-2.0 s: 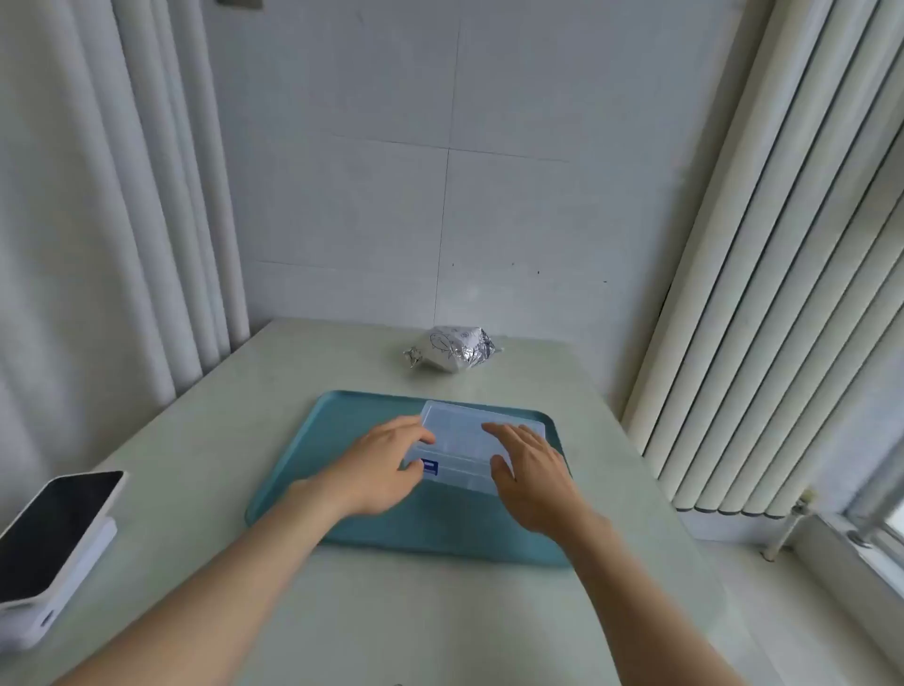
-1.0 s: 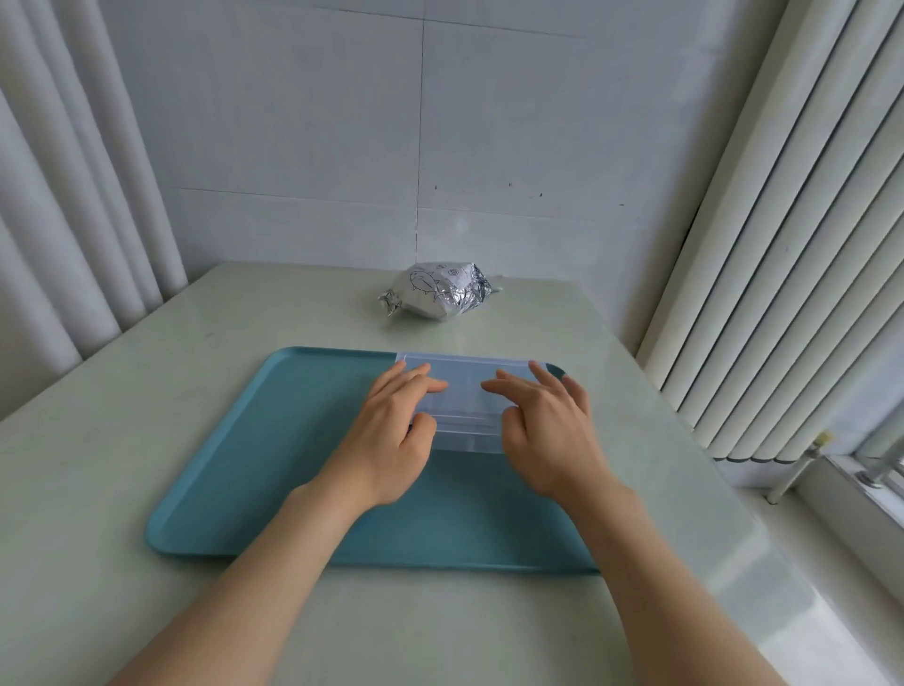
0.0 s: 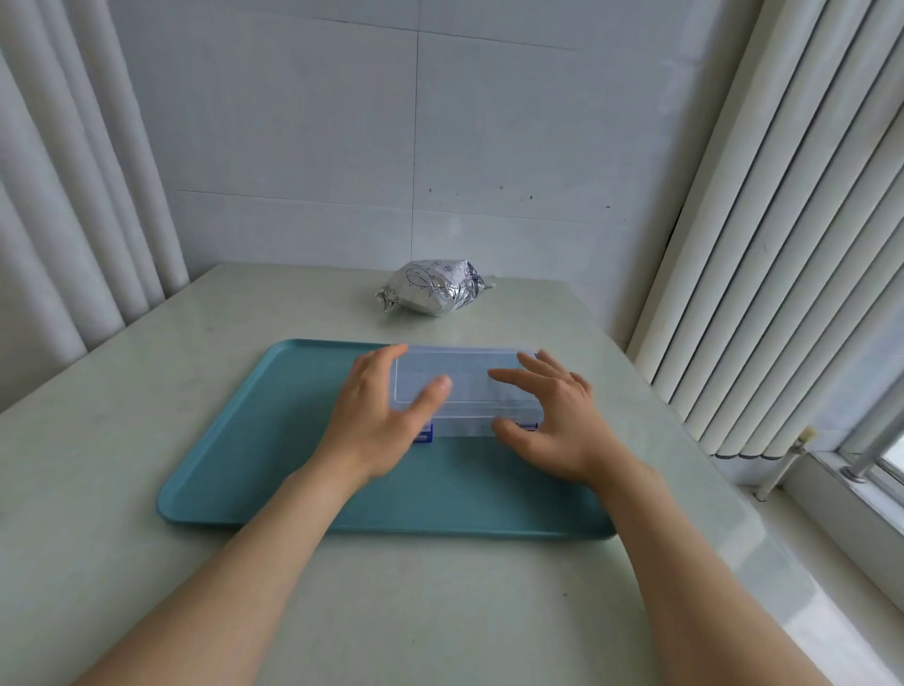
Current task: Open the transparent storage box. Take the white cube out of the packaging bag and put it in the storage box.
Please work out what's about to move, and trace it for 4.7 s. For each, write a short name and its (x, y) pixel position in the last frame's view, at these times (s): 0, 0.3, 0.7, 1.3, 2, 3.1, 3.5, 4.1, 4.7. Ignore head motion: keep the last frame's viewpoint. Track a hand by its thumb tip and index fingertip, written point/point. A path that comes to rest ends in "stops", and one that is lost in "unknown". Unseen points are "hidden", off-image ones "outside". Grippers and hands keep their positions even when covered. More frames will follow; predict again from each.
transparent storage box with blue latches: (466, 395) (471, 408) (489, 432) (494, 417) (504, 411) stops
silver foil packaging bag: (434, 286) (434, 286) (434, 286) (434, 286) (434, 286) (378, 277) (352, 258) (325, 307) (333, 340)
left hand: (445, 380)/(405, 346) (377, 334)/(393, 366) (407, 387)/(415, 368) (431, 403)/(407, 365) (426, 364)/(434, 373) (352, 379)/(363, 370) (296, 301)/(335, 325) (320, 333)/(282, 315) (315, 381)/(312, 337)
right hand: (499, 424)/(489, 375) (501, 403)/(518, 369) (595, 322)/(596, 331) (559, 381)/(549, 358) (527, 381)/(509, 357) (402, 298)/(387, 264) (400, 295)/(383, 232) (372, 383)/(362, 349) (391, 399)/(383, 371)

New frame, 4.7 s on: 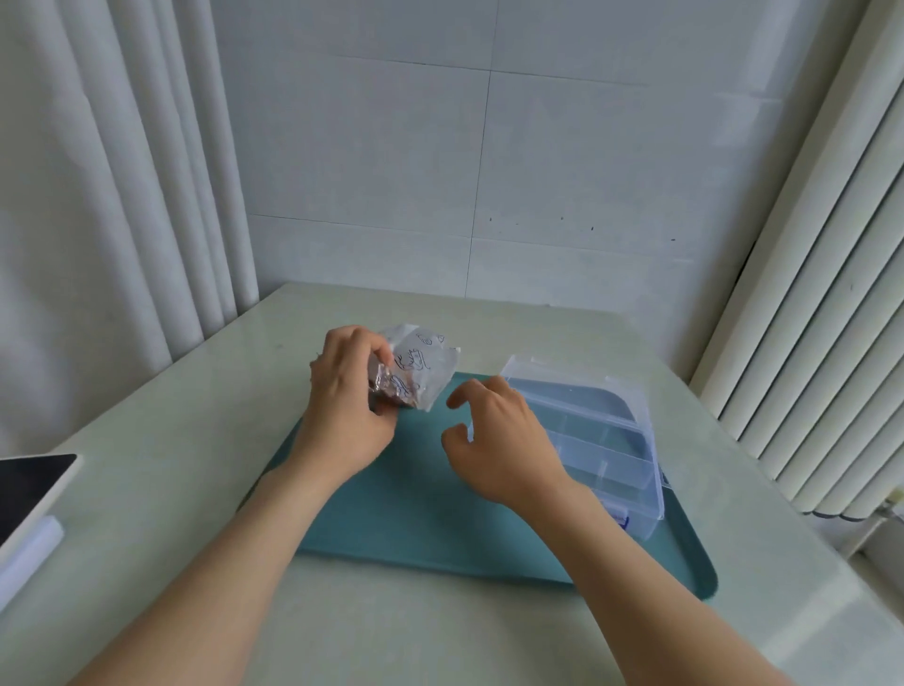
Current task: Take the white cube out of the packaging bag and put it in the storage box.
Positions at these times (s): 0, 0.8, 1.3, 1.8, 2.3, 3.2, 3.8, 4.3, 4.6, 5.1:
silver foil packaging bag: (407, 366) (420, 388) (420, 397) (409, 406) (439, 422) (403, 404) (413, 379) (415, 384) (400, 383) (399, 378)
left hand: (384, 406)/(387, 363) (403, 366)/(420, 366) (410, 363)/(402, 320) (383, 324)/(391, 348) (421, 334)/(440, 342) (368, 311)/(380, 341) (426, 362)/(423, 342) (401, 365)/(404, 337) (408, 359)/(384, 345) (410, 379)/(427, 379)
right hand: (459, 429)/(451, 400) (453, 391)/(477, 365) (452, 398)/(459, 390) (425, 373)/(434, 368) (455, 325)/(453, 319) (426, 401)/(445, 401) (437, 395)/(438, 416) (440, 414)/(447, 435) (448, 385)/(451, 414) (432, 393)/(446, 422)

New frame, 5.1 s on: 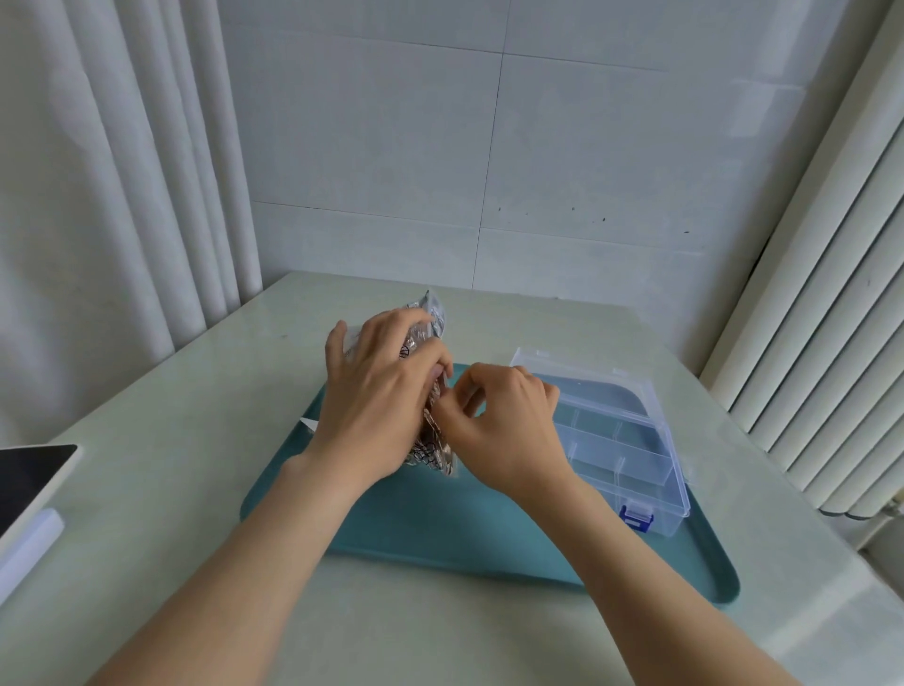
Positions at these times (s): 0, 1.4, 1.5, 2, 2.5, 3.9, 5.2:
silver foil packaging bag: (410, 371) (411, 372) (414, 371) (422, 366) (411, 358) (388, 364) (388, 364)
white square pad: hidden hidden hidden (447, 388) (467, 367) (496, 379) (499, 382)
left hand: (421, 371)/(439, 372) (404, 390)/(420, 331) (403, 381)/(424, 332) (405, 384)/(432, 343) (393, 382)/(417, 350) (481, 384)/(484, 383) (467, 384)/(479, 366)
right hand: (444, 386)/(458, 416) (447, 386)/(451, 361) (435, 393)/(441, 369) (438, 375)/(443, 384) (491, 372)/(479, 362) (518, 367)/(509, 369) (525, 371)/(529, 372)

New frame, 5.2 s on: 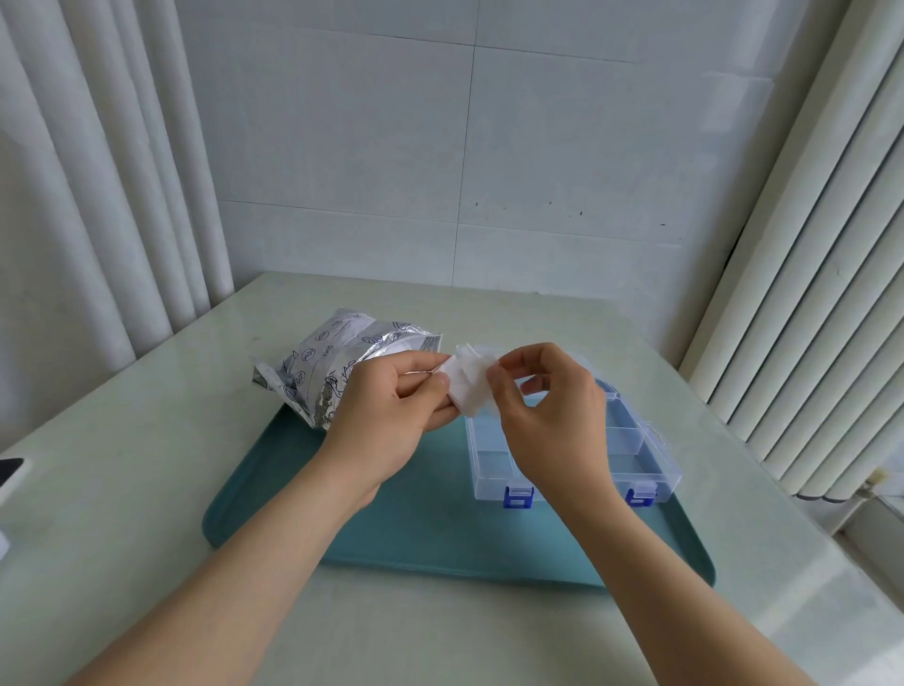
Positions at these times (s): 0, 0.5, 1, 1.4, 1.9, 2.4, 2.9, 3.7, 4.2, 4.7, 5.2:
silver foil packaging bag: (346, 362) (346, 362) (346, 362) (346, 362) (346, 362) (346, 362) (362, 349) (332, 353) (350, 361) stops
white square pad: (468, 379) (466, 390) (475, 393) (506, 384) (496, 413) (490, 437) stops
small bunch of white square pads: hidden hidden hidden hidden hidden hidden hidden (485, 355) (492, 377) (485, 375) (481, 365)
left hand: (439, 382)/(452, 363) (454, 380)/(472, 371) (459, 378)/(470, 362) (457, 398)/(456, 377) (484, 439)/(475, 382) (412, 371)/(434, 363) (363, 367)/(366, 329) (414, 347)/(426, 337) (465, 389)/(465, 392) (458, 387)/(474, 374) (435, 366)/(439, 361)
right hand: (498, 367)/(502, 368) (476, 374)/(484, 375) (480, 376)/(487, 376) (519, 369)/(510, 370) (511, 395)/(513, 373) (486, 423)/(492, 416) (392, 369)/(409, 349) (492, 359)/(492, 332) (505, 378)/(495, 344) (500, 375)/(499, 336) (515, 369)/(518, 332)

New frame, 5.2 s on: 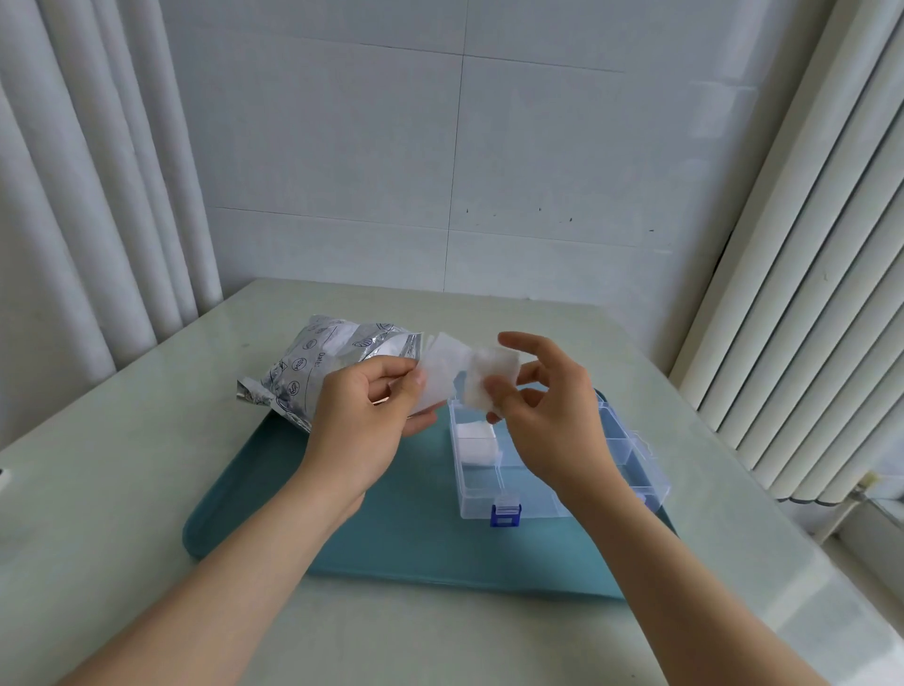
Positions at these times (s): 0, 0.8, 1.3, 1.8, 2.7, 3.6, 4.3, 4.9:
small bunch of white square pads: (465, 373) (450, 391) (451, 393) (456, 399) (460, 408) (460, 399) (476, 427) (465, 442)
left hand: (418, 374)/(423, 370) (433, 367)/(449, 386) (409, 386)/(438, 405) (428, 383)/(466, 400) (429, 381)/(460, 398) (449, 393)/(452, 375) (468, 436)/(457, 389) (434, 418)/(467, 393)
right hand: (499, 377)/(502, 340) (458, 397)/(462, 367) (477, 388)/(467, 373) (469, 388)/(466, 363) (474, 397)/(462, 378) (470, 387)/(466, 376) (505, 411)/(494, 399) (498, 415)/(500, 443)

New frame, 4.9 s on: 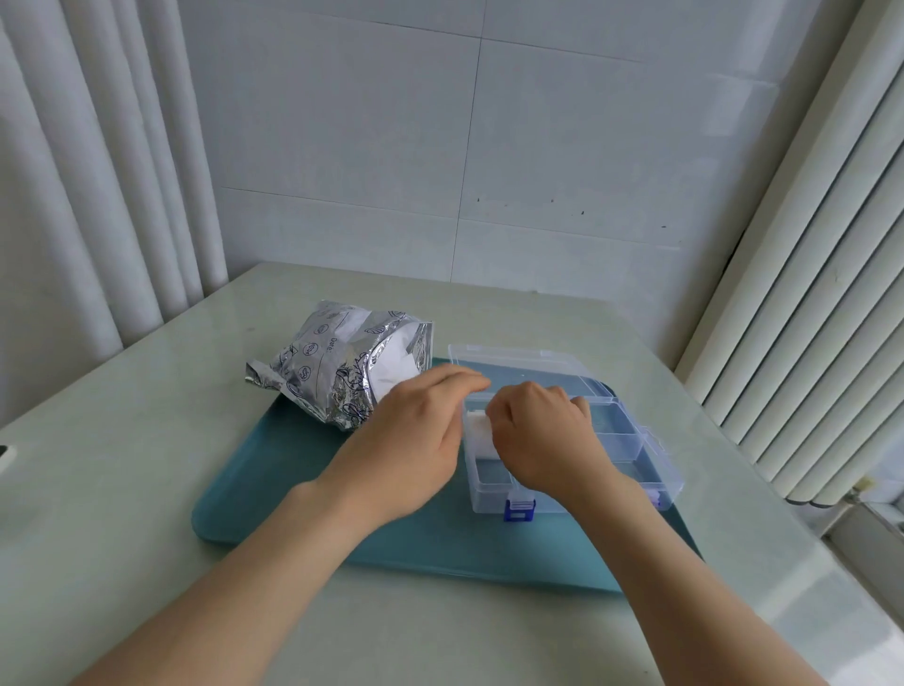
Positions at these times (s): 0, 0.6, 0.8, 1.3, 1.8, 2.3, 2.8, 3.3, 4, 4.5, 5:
silver foil packaging bag: (347, 364) (362, 359) (360, 357) (354, 350) (357, 349) (358, 346) (348, 350) (348, 356) stops
bunch of white square pads: hidden hidden hidden hidden (406, 376) (406, 354) (406, 359) (450, 350) (469, 383) stops
left hand: (449, 408)/(482, 384) (383, 369)/(357, 324) (368, 364)/(354, 322) (354, 357)/(353, 316) (361, 358)/(355, 318) (374, 370)/(356, 321) (366, 371)/(371, 325) (382, 351)/(387, 322) (455, 377)/(463, 372) (445, 390)/(470, 366) (462, 379)/(500, 374)
right hand: (511, 407)/(513, 435) (500, 395)/(479, 395) (438, 399)/(420, 371) (423, 377)/(398, 379) (422, 388)/(417, 381) (389, 354)/(397, 368) (430, 346)/(424, 346) (483, 334)/(474, 333) (499, 377)/(511, 339) (498, 358)/(505, 340) (481, 372)/(491, 374)

